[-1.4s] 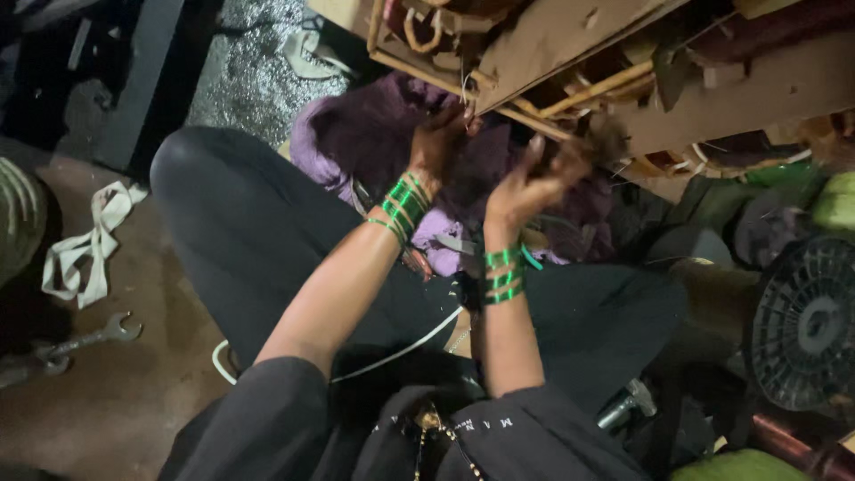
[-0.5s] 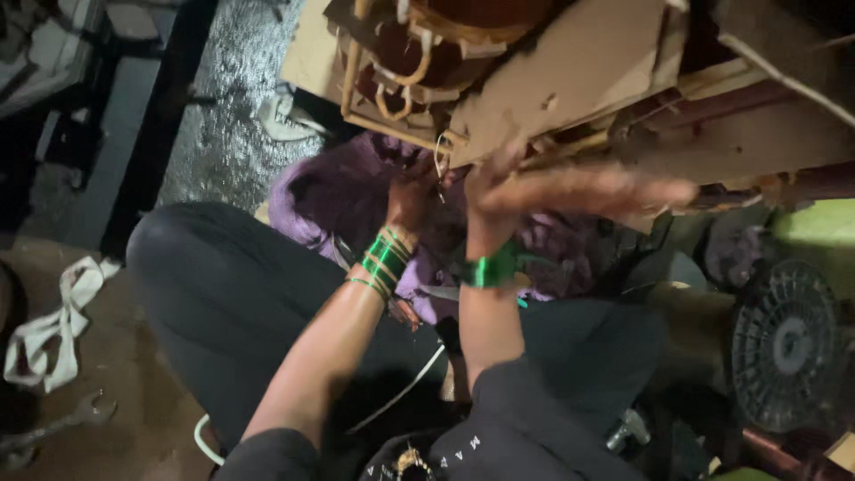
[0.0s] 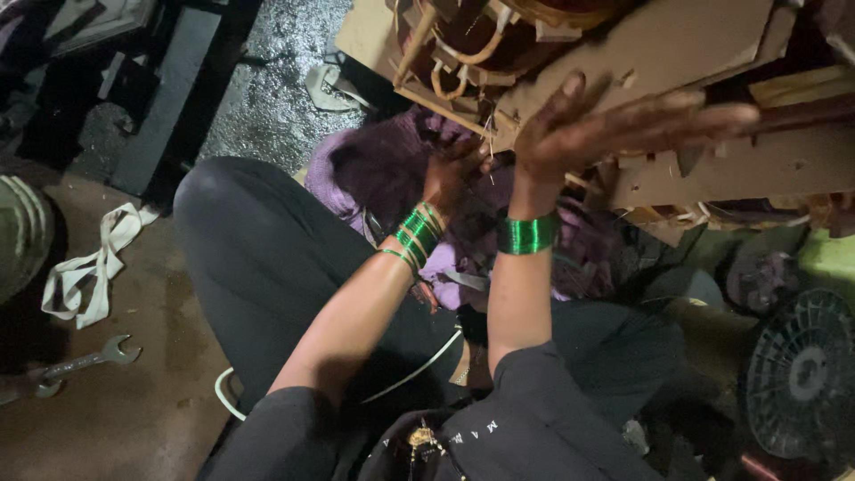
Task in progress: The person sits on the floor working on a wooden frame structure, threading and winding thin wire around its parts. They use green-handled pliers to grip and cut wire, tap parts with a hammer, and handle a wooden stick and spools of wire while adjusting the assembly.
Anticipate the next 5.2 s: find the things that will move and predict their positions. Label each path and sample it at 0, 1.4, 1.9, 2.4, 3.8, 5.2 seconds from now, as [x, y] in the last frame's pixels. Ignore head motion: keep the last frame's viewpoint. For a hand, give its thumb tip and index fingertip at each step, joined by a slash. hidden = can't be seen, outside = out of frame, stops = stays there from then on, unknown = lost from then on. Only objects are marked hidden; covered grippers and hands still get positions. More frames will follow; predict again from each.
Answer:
thin wire lead: [489, 138] hidden hidden hidden [456, 111] hidden
left hand: [484, 151]/[490, 147] [475, 152]/[469, 143] unknown
right hand: [540, 112]/[609, 119] outside unknown

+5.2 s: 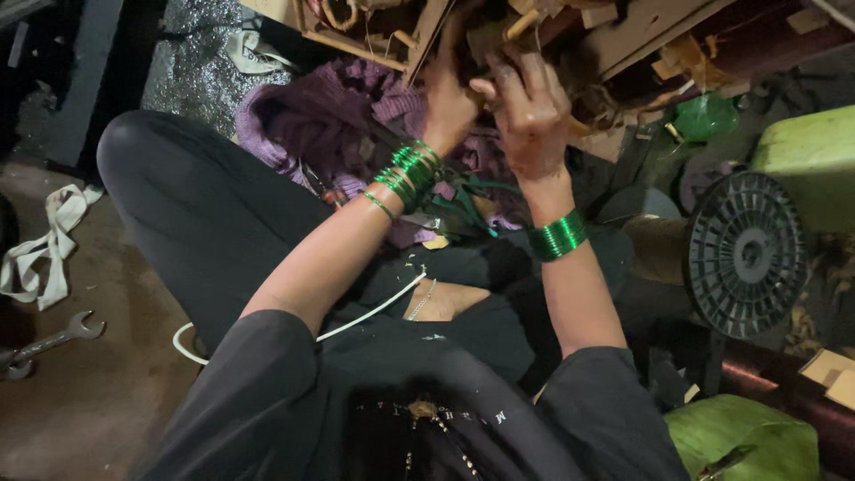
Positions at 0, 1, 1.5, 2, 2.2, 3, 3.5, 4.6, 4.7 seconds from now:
knife with dark handle: hidden hidden [445, 231] [546, 148] [553, 136] [563, 141] [568, 143] [567, 147] [572, 142]
right hand: [488, 77]/[503, 51] [519, 138]/[528, 119] [442, 236]/[447, 219] [547, 125]/[533, 118] [555, 105]/[539, 110] [571, 109]/[570, 109] [580, 118]/[578, 118] [573, 114]/[566, 125] [584, 106]/[568, 122]

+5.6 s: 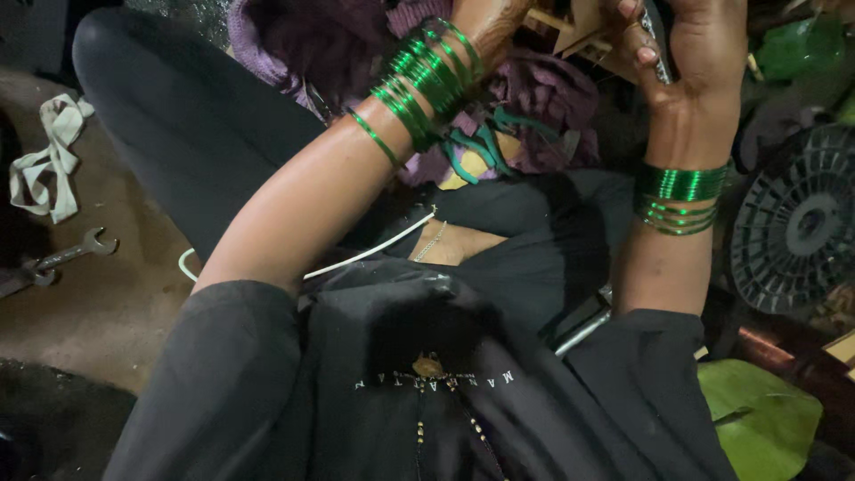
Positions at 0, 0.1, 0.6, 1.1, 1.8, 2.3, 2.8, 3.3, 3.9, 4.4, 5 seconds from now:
knife with dark handle: [653, 37] [656, 34] [653, 33] [652, 24] [525, 145] [464, 154] [413, 161] stops
red-handled pliers: [321, 106] [321, 106] [321, 106] [321, 106] [321, 106] [321, 106] [357, 126] [467, 131] [493, 84] [466, 111] [516, 16]
left hand: outside/[527, 9] outside/[526, 8] outside outside unknown
right hand: outside outside outside outside [530, 161]/[518, 138] [427, 157]/[425, 140] [360, 139]/[365, 124] [454, 194]/[417, 146] [475, 81]/[451, 65] [445, 127]/[436, 103] [445, 70]/[444, 56]

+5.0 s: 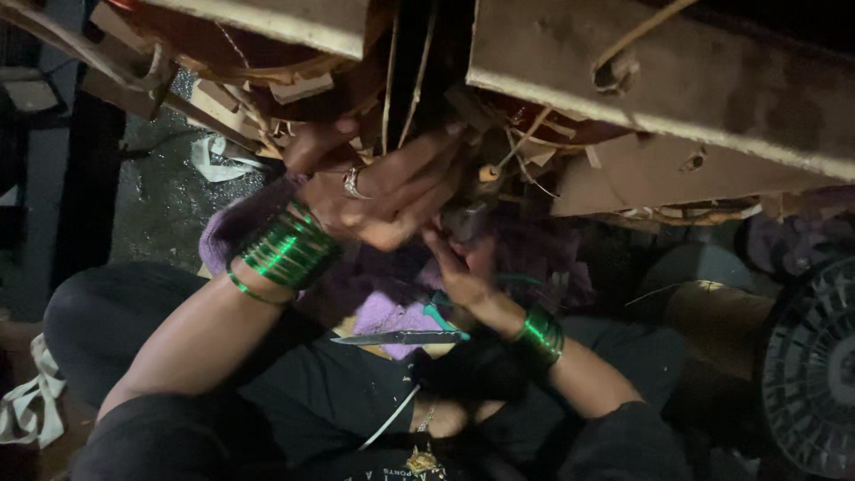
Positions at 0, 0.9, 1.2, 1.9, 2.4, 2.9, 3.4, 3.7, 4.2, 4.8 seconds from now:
red-handled pliers: [461, 230] [480, 251] [426, 350] [412, 302] [403, 317] stops
left hand: [414, 199]/[447, 164] [419, 187]/[452, 154] [419, 185]/[451, 155] [431, 174]/[462, 146] [468, 107]/[473, 82] [457, 97]/[449, 86] [367, 118]/[367, 105] [376, 128]/[378, 120] [371, 130]/[367, 127] [368, 123]/[379, 143]
right hand: [408, 256]/[407, 238] [430, 249]/[425, 234] [421, 285]/[409, 258] [426, 298]/[421, 277] [435, 272]/[438, 237] [443, 141]/[442, 114] [442, 144]/[455, 124] [449, 158]/[456, 141] [458, 159]/[461, 140] [464, 149]/[463, 128]

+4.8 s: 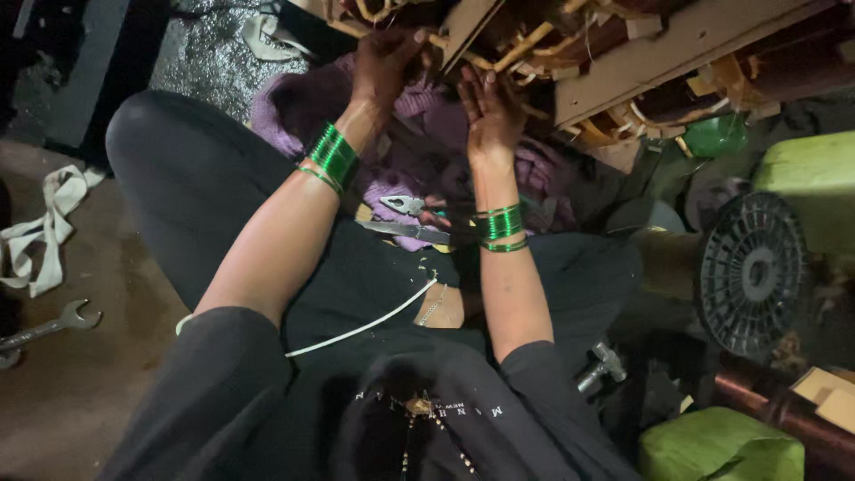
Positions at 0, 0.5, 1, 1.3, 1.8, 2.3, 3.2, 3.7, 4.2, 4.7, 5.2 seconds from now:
thin wire lead: hidden hidden [415, 52] [415, 52] hidden hidden hidden [464, 72] [456, 75] [443, 76] [421, 87]
left hand: [422, 30]/[425, 53] [427, 27]/[427, 46] [401, 30]/[409, 41] [371, 34]/[383, 45] outside/[355, 14] [403, 42]/[405, 54] [442, 99]/[441, 93] [456, 98]/[469, 101] [451, 94]/[454, 87] [443, 88]/[442, 82] [376, 49]/[375, 58]
right hand: [496, 70]/[494, 57] [492, 70]/[498, 56] [458, 146]/[457, 132] [438, 190]/[436, 179] [428, 191]/[428, 175] [479, 120]/[482, 104] [481, 98]/[486, 85] unknown

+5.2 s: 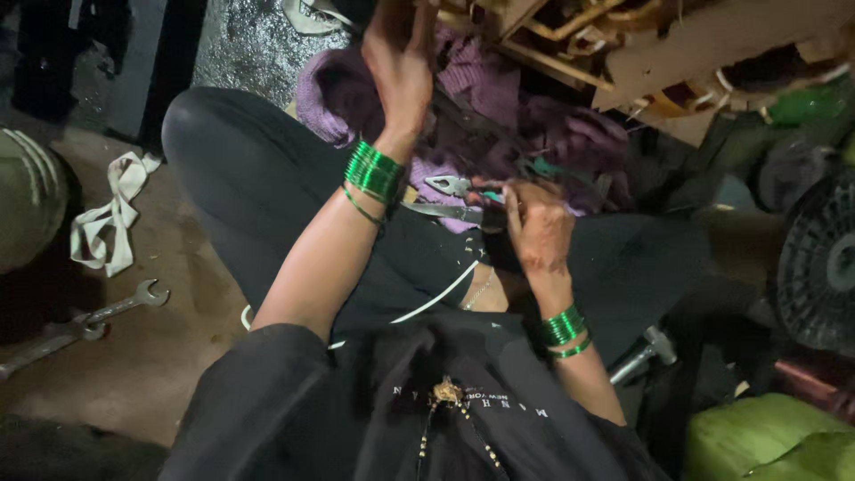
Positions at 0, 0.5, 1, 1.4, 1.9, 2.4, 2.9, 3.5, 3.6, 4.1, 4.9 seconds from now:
green-handled wire cutters: [496, 196] [496, 196] [496, 196] [496, 196] [546, 183] [476, 165] [449, 125] [486, 212] [483, 250] [599, 185] [529, 183]
long white insulating sleeve: [405, 317] [405, 317] [405, 317] [405, 317] [405, 317] [405, 317] [405, 317] [405, 317] [416, 313] [431, 262] [456, 206]
thin wire lead: [473, 54] [445, 70] [413, 89] [424, 76] [430, 77] [434, 75] [426, 78] [423, 73] stops
left hand: [425, 14]/[423, 23] [387, 92]/[395, 99] [401, 104]/[409, 97] [410, 104]/[419, 108] [430, 100]/[432, 103] [431, 102]/[432, 104] [422, 99]/[427, 110] [438, 174]/[424, 132] [454, 168]/[436, 135] [494, 215]/[493, 206] [484, 165]/[513, 131]
right hand: [508, 183]/[512, 178] [555, 187]/[559, 182] [517, 210]/[527, 185] [533, 193]/[539, 174] [539, 182]/[547, 191] [480, 168]/[488, 175] [468, 137]/[477, 132] [482, 224]/[471, 194] [465, 263]/[462, 239] [533, 162]/[548, 162] [479, 186]/[469, 164]

